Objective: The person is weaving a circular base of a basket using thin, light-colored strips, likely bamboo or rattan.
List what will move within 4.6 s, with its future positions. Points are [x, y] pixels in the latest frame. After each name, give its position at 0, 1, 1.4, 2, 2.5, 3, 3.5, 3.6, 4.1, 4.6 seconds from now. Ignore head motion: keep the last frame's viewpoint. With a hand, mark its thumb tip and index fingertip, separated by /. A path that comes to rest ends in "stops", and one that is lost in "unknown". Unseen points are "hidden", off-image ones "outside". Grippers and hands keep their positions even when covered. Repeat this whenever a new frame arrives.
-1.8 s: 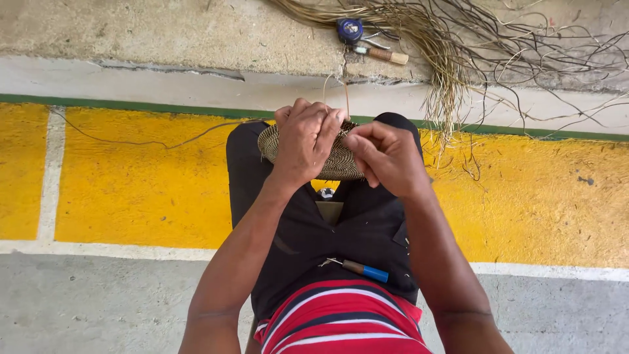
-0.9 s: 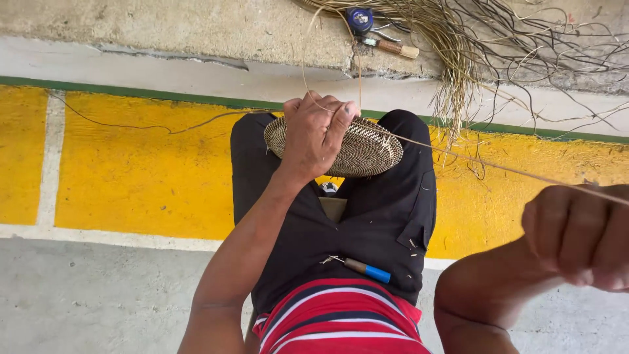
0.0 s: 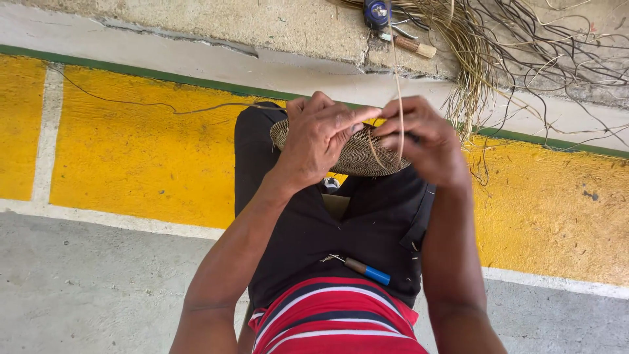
thin light-colored weaving strip: [399, 103] [411, 187] [413, 199] [379, 78] [374, 62] [372, 96] [375, 89] [408, 82] [373, 95] [382, 64]
left hand: [359, 129]/[377, 109] [362, 134]/[371, 123] [358, 138]/[372, 126] [359, 132]/[373, 122] [360, 131]/[373, 122] [362, 130]/[375, 124] [359, 121]/[364, 104] [360, 121]/[367, 116] stops
right hand: [380, 133]/[380, 126] [371, 108]/[376, 112] [386, 116]/[385, 123] [393, 50]/[377, 53] outside/[376, 15] [387, 47]/[374, 59] outside/[425, 21] [497, 18]/[465, 28] [370, 137]/[363, 136] [429, 142]/[421, 138]

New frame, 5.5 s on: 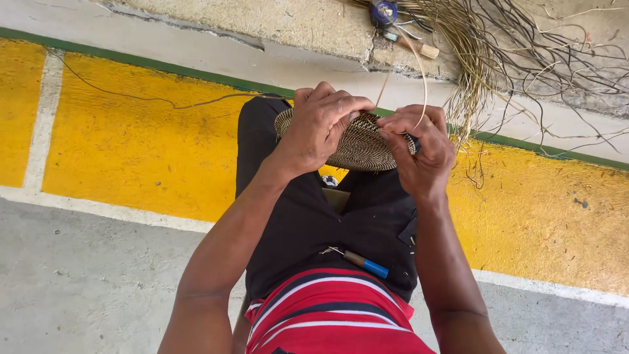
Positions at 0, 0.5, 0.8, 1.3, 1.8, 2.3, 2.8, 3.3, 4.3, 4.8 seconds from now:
oval woven basket base: [344, 138] [343, 140] [348, 146] [349, 146] [344, 160] [340, 157] [340, 151] stops
thin light-colored weaving strip: [421, 69] [411, 68] [372, 208] [371, 184] [363, 191] [370, 146] [388, 193] [412, 215] [387, 185] [360, 185]
left hand: [357, 119]/[372, 107] [360, 123]/[377, 107] [361, 128]/[380, 118] [355, 133]/[375, 120] [351, 156]/[318, 142] [360, 148]/[334, 138] [368, 137]/[369, 131] [366, 143]/[379, 132] [361, 134]/[384, 126] [364, 131]/[386, 124]
right hand: [379, 131]/[389, 129] [374, 130]/[380, 126] [390, 109]/[385, 99] [451, 25]/[440, 33] [371, 165]/[372, 156] [380, 158]/[378, 151] [390, 102]/[388, 102] [394, 133]/[398, 130] [391, 101]/[385, 105] [389, 91]/[382, 84]

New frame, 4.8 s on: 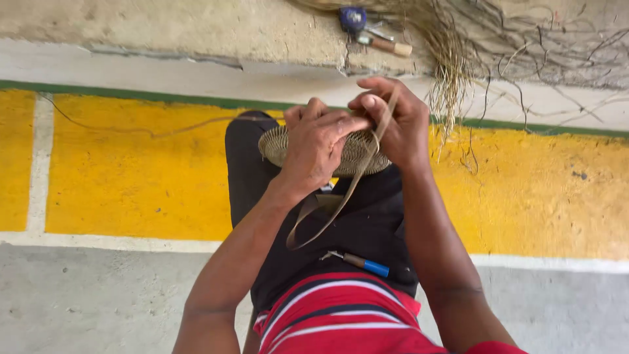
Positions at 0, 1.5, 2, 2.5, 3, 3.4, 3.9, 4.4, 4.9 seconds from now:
thin light-colored weaving strip: [354, 185] [368, 96] [380, 197] [363, 117] [394, 100] [424, 67] [408, 71] [378, 184] [389, 216]
left hand: [349, 131]/[369, 122] [349, 111]/[354, 102] [354, 108]/[352, 103] [353, 116]/[357, 109] [345, 115]/[348, 108] [345, 118]/[345, 113] [349, 119]/[347, 111] [346, 127]/[351, 123] [348, 139]/[363, 124]
right hand: [367, 89]/[361, 83] [553, 158]/[561, 122] [435, 152]/[421, 155] [378, 118]/[370, 121] [386, 140]/[391, 136] [372, 129]/[382, 126] [365, 127]/[368, 124] [360, 86]/[356, 86] [377, 119]/[371, 110]

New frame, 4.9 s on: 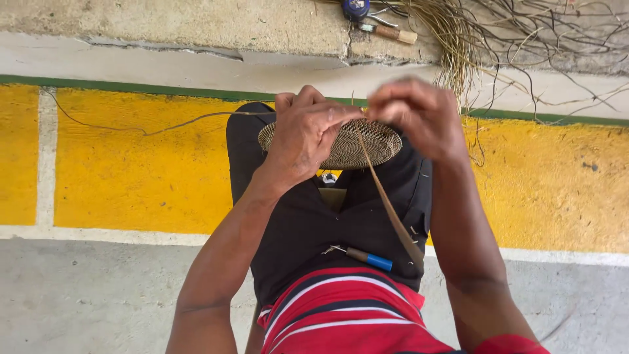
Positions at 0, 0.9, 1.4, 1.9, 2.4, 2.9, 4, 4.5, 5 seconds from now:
thin light-colored weaving strip: [387, 206] [394, 198] [352, 86] [357, 88] [363, 90] hidden [392, 219] [275, 94] [399, 89]
left hand: [347, 128]/[363, 113] [352, 123]/[369, 110] [349, 116]/[365, 103] [350, 115]/[365, 101] [352, 118]/[368, 108] [348, 108]/[353, 94] [355, 103]/[351, 101] [344, 98]/[347, 102] [347, 101]/[349, 98]
right hand: [377, 108]/[371, 98] [371, 85]/[373, 76] [371, 5]/[358, 21] unknown

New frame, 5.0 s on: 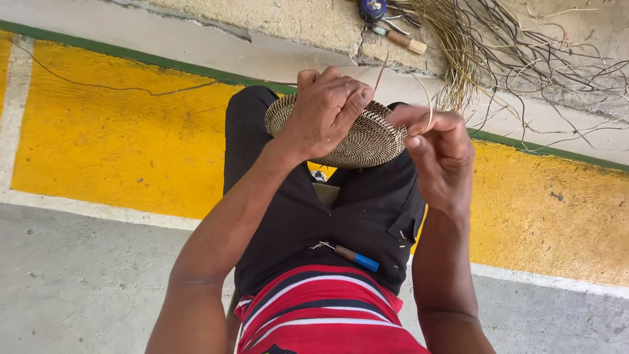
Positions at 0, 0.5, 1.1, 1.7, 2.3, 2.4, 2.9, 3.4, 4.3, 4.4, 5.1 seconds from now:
oval woven basket base: [337, 130] [336, 132] [337, 133] [345, 139] [351, 136] [348, 137] [351, 131] [355, 134] [346, 134] [347, 135] [341, 134]
thin light-colored weaving strip: [426, 93] [421, 74] [393, 77] [365, 197] [348, 69] [361, 76] [360, 73] [375, 115] [376, 170] [373, 180] [390, 89]
left hand: [368, 98]/[368, 97] [354, 105]/[371, 89] [351, 114]/[371, 97] [347, 125]/[373, 115] [354, 118]/[373, 107] [353, 118]/[372, 105] [353, 115]/[370, 103] [355, 113]/[372, 108] [354, 102]/[359, 98] [356, 107]/[361, 101] [360, 109]/[360, 101]
right hand: [413, 135]/[415, 129] [383, 116]/[395, 113] [378, 114]/[387, 108] [420, 1]/[412, 8] [400, 18]/[390, 32] [385, 52]/[364, 66] [381, 1]/[364, 15] outside/[357, 6] [389, 126]/[390, 111] [378, 124]/[373, 118] [388, 109]/[382, 108]

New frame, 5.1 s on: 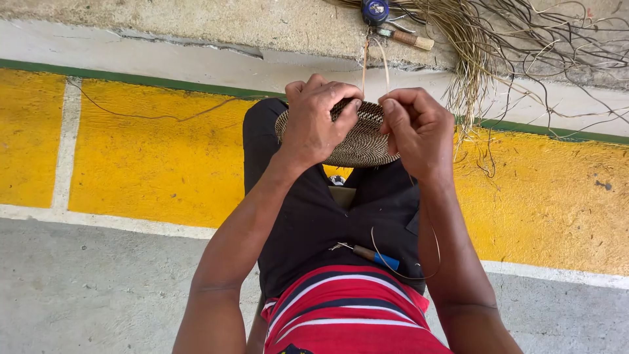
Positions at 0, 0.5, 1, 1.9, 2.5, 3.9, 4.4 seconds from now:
oval woven basket base: [344, 132] [347, 134] [344, 131] [342, 130] [345, 126] [346, 164] [350, 161]
thin light-colored weaving strip: [387, 84] [381, 91] [382, 164] [362, 65] [360, 63] [328, 262] [298, 112]
left hand: [359, 106]/[360, 98] [352, 105]/[359, 101] [362, 96]/[360, 92] [356, 86]/[357, 85] [335, 70]/[354, 77] [347, 165]/[344, 155] [352, 166]/[348, 158]
right hand: [387, 103]/[382, 103] [382, 106]/[378, 107] [380, 130]/[374, 130] [494, 164]/[498, 152] [445, 112]/[453, 110] [361, 159]/[350, 155] [423, 61]/[417, 63]

